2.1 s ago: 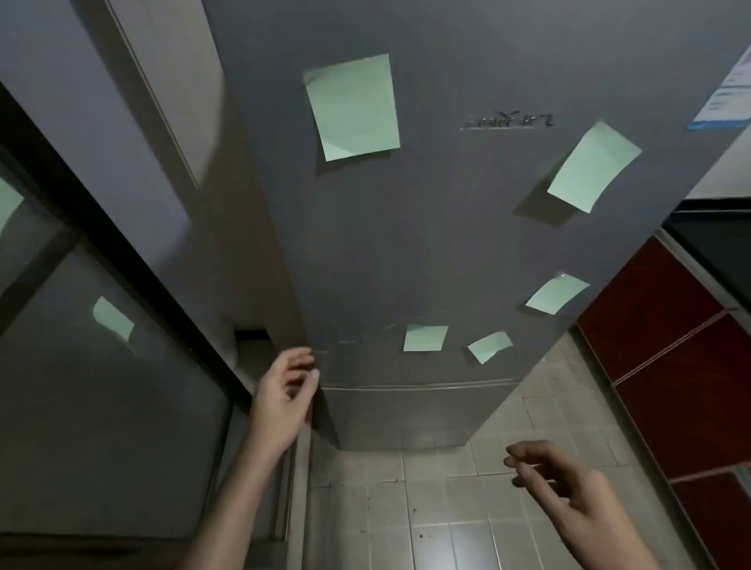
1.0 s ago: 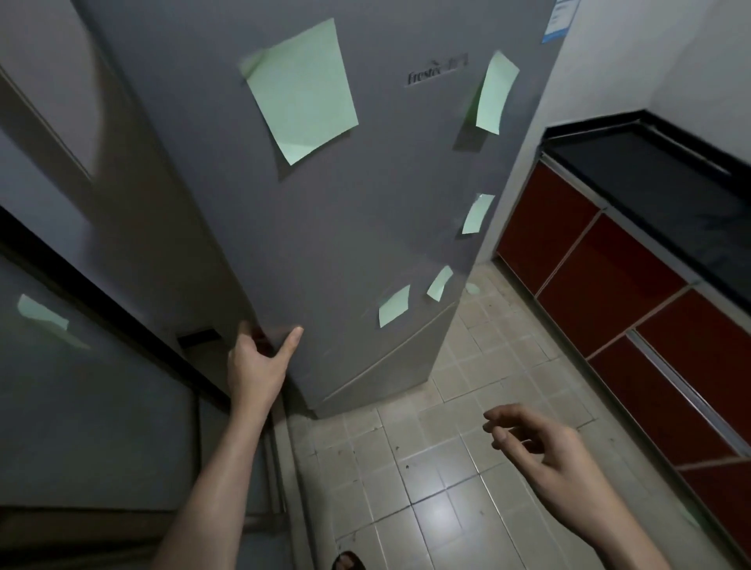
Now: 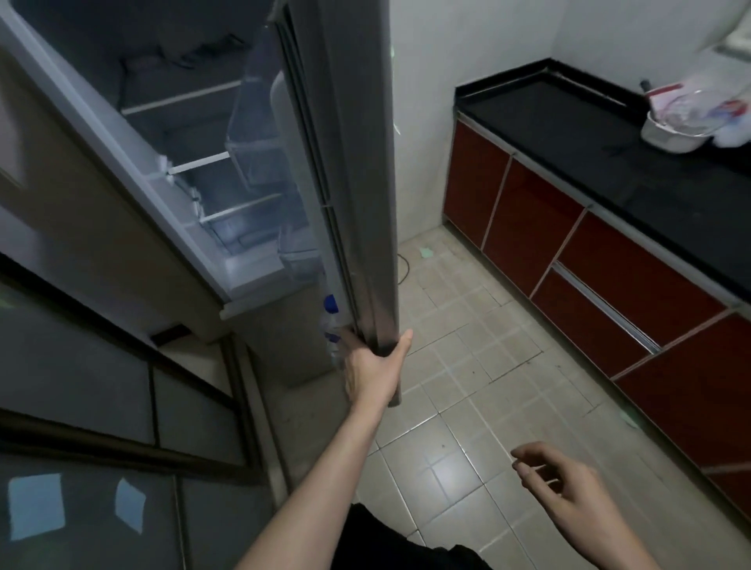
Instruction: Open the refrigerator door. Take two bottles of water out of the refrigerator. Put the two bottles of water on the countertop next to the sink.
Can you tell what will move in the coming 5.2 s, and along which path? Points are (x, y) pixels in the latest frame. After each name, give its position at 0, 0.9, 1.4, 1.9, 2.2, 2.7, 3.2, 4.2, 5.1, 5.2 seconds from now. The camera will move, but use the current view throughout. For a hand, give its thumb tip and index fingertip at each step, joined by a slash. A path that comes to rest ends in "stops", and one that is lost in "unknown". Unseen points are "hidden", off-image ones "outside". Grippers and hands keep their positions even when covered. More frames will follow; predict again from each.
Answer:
gray upper refrigerator door: (346, 188) (452, 149) (452, 149) (452, 149) (452, 149) (452, 149) (452, 149) (452, 149) hidden hidden
red-capped water bottle: hidden (393, 279) (393, 279) (425, 277) (427, 264) (421, 242) (442, 276) outside outside outside
blue-capped water bottle: (334, 327) (334, 327) (334, 327) (453, 268) (463, 259) (483, 246) (521, 364) outside outside outside
left hand: (409, 330)/(367, 338) (348, 302)/(349, 285) (411, 297)/(408, 265) (433, 298)/(428, 279) (441, 282)/(436, 261) (441, 258)/(438, 248) (452, 309)/(458, 289) outside outside outside
right hand: (518, 473)/(511, 467) (444, 364)/(438, 358) (413, 300)/(450, 291) (436, 283)/(469, 285) (448, 273)/(477, 280) (468, 273)/(500, 271) (500, 379)/(544, 388) outside outside outside

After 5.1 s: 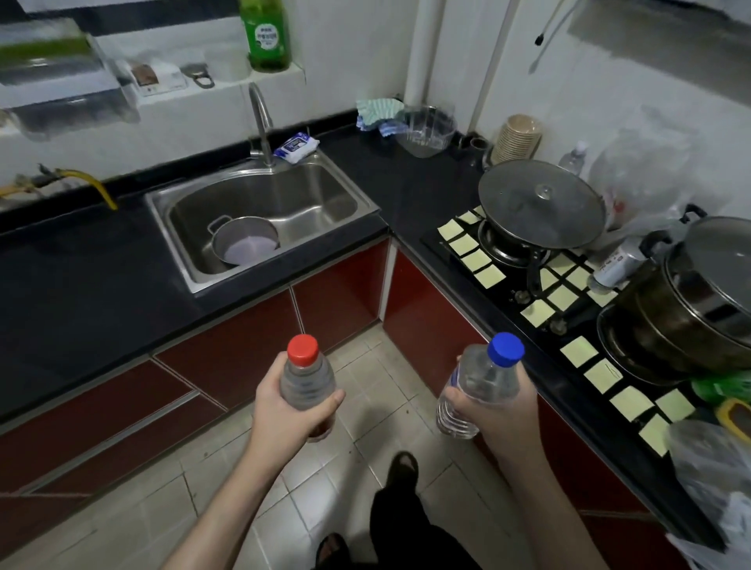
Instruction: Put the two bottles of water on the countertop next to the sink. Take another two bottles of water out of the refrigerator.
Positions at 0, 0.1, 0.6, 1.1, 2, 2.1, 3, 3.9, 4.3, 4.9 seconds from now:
red-capped water bottle: (307, 383) (311, 360) (330, 246) (325, 185) (328, 109) (330, 105) (326, 113) (328, 114) (328, 114) hidden
blue-capped water bottle: (481, 383) (472, 356) (458, 225) (427, 171) (391, 107) (388, 102) (357, 104) (357, 107) (357, 107) hidden
left hand: (338, 401)/(313, 379) (340, 376)/(318, 355) (359, 254)/(335, 241) (345, 192)/(329, 178) (342, 115)/(330, 103) (344, 109)/(331, 99) (338, 114)/(326, 110) (327, 139)/(318, 128) (282, 227)/(282, 212) (301, 532)/(285, 525)
right hand: (447, 400)/(467, 381) (441, 372)/(459, 351) (435, 253)/(442, 227) (412, 198)/(422, 160) (377, 123)/(387, 111) (377, 120)/(383, 103) (349, 118)/(355, 106) (370, 133)/(366, 126) (360, 182)/(352, 178) (275, 332)/(267, 340)

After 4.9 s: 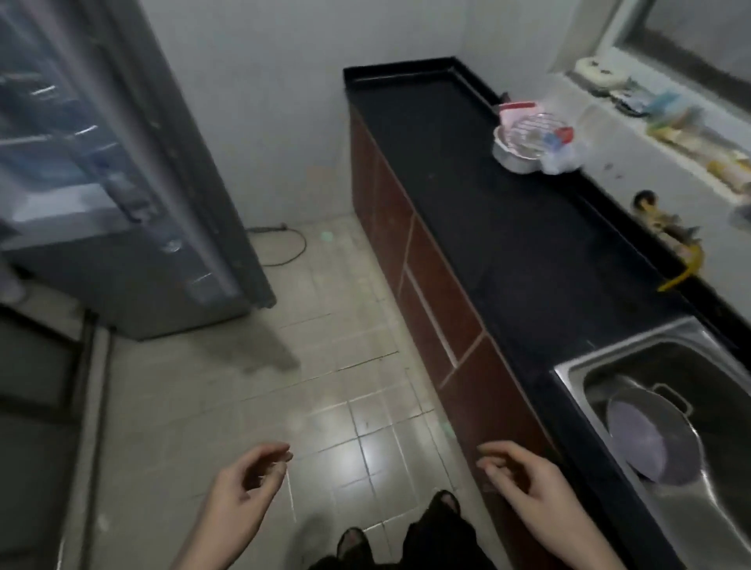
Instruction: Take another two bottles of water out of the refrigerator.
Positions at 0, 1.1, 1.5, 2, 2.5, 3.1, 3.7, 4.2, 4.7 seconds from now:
purple-capped water bottle: hidden (115, 189) (115, 189) (115, 189) (115, 189) (115, 189) (115, 189) (118, 192) (136, 203)
left hand: (280, 474)/(289, 460) (71, 501)/(63, 482) outside outside outside (31, 198)/(35, 193) (81, 191)/(100, 173) (112, 196)/(134, 184) (127, 207)/(140, 204)
right hand: (488, 478)/(477, 465) (207, 325)/(198, 327) (143, 322)/(133, 323) (145, 333)/(140, 329) (128, 258)/(119, 253) (108, 228)/(103, 218) (96, 224)/(103, 216) (115, 207)/(142, 205) (126, 214)/(141, 208)

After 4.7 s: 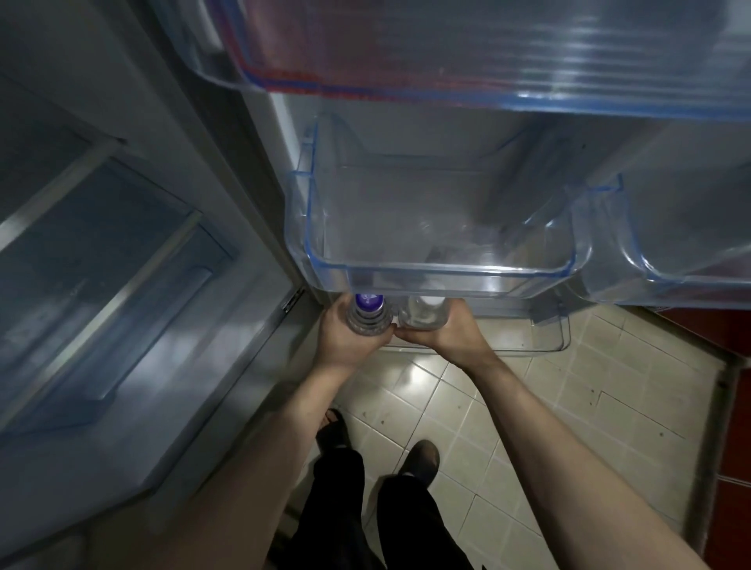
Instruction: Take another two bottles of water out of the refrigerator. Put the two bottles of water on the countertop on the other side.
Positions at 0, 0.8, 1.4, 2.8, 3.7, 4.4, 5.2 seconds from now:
purple-capped water bottle: (370, 314) (425, 386) (593, 474) outside outside outside outside
white-capped water bottle: (424, 311) (581, 399) outside outside outside outside outside
left hand: (394, 328)/(372, 311) (472, 428)/(452, 365) outside/(627, 478) outside outside outside outside
right hand: (402, 338)/(404, 314) (525, 427)/(557, 375) outside outside outside outside outside

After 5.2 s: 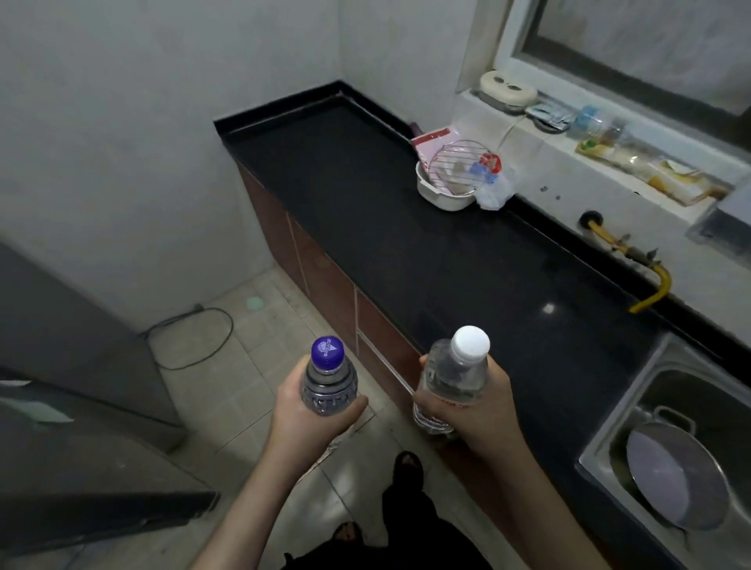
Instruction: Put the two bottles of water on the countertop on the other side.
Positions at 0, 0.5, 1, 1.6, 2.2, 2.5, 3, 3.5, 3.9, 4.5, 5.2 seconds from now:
purple-capped water bottle: (329, 381) (337, 298) (269, 261) (179, 201) (150, 153) (126, 139) (102, 94) (163, 55) (218, 43) (272, 52) (354, 68)
white-capped water bottle: (452, 377) (433, 260) (355, 215) (255, 159) (220, 107) (195, 99) (170, 76) (219, 58) (261, 51) (297, 62) (388, 93)
left hand: (367, 406)/(340, 380) (370, 309)/(342, 295) (304, 272)/(275, 257) (216, 209)/(192, 206) (183, 165)/(160, 158) (161, 156)/(136, 142) (130, 113)/(117, 99) (183, 76)/(175, 65) (231, 65)/(230, 51) (279, 72)/(282, 60) (361, 85)/(360, 72)
right hand: (418, 393)/(437, 361) (409, 289)/(414, 259) (340, 245)/(342, 220) (248, 188)/(251, 167) (215, 134)/(218, 121) (190, 122)/(201, 116) (162, 98)/(184, 94) (209, 74)/(233, 76) (251, 66)/(274, 69) (289, 72)/(312, 81) (380, 97)/(398, 105)

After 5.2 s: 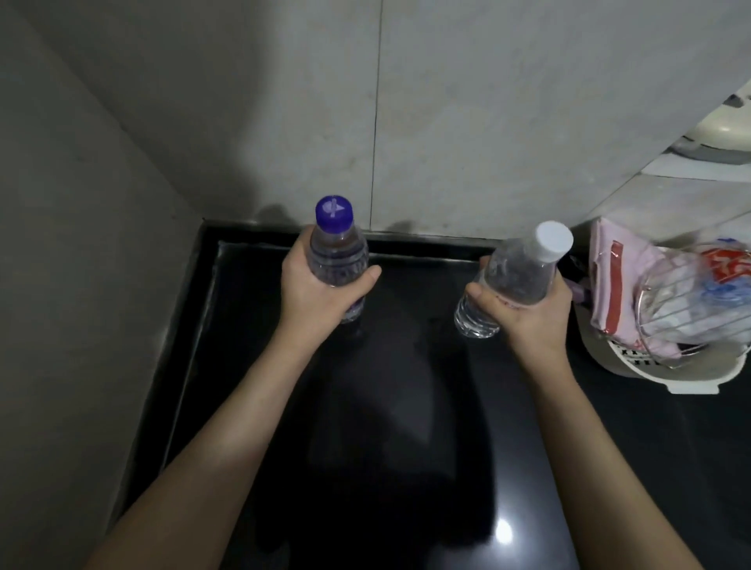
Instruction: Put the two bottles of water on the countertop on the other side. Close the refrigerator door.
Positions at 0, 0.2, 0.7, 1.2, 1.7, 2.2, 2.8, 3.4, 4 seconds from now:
purple-capped water bottle: (338, 254) (345, 231) (347, 222) (347, 228) (353, 239) (353, 239) hidden hidden hidden
white-capped water bottle: (514, 279) (502, 249) (483, 232) (481, 240) (481, 247) (481, 247) hidden hidden hidden
left hand: (373, 272)/(345, 242) (374, 249)/(351, 220) (377, 239)/(352, 213) (380, 261)/(341, 218) (370, 528)/(377, 493) outside outside outside outside
right hand: (473, 287)/(499, 260) (463, 258)/(489, 238) (450, 246)/(475, 225) (446, 278)/(481, 237) (547, 523)/(532, 503) outside outside outside outside

